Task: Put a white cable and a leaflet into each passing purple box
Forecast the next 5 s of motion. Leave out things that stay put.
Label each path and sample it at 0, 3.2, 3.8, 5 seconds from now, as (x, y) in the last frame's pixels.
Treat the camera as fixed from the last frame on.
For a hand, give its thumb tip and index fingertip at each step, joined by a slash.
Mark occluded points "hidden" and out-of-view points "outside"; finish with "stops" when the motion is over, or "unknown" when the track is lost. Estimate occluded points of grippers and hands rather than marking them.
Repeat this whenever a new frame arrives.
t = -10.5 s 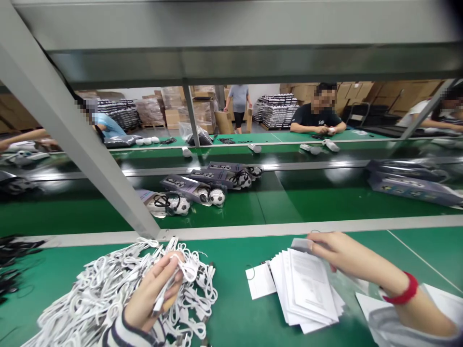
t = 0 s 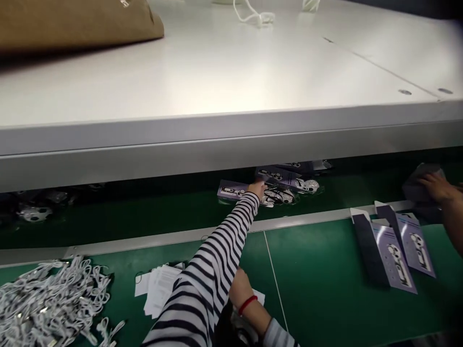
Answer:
bunch of coiled white cables: hidden hidden outside (107, 339)
few white leaflets: (165, 287) (165, 287) (167, 291) (195, 298)

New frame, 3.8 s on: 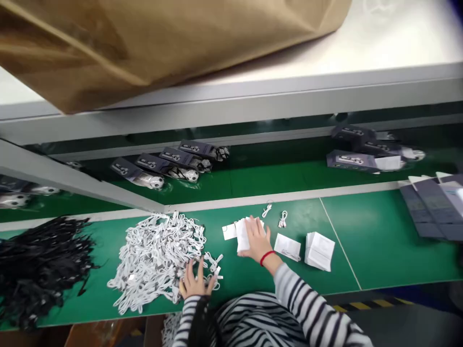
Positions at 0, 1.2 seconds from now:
bunch of coiled white cables: (197, 273) (217, 257)
few white leaflets: (246, 234) (273, 237)
left hand: (212, 272)/(203, 258) (216, 248)/(215, 250)
right hand: (243, 251)/(247, 219) (280, 236)/(282, 236)

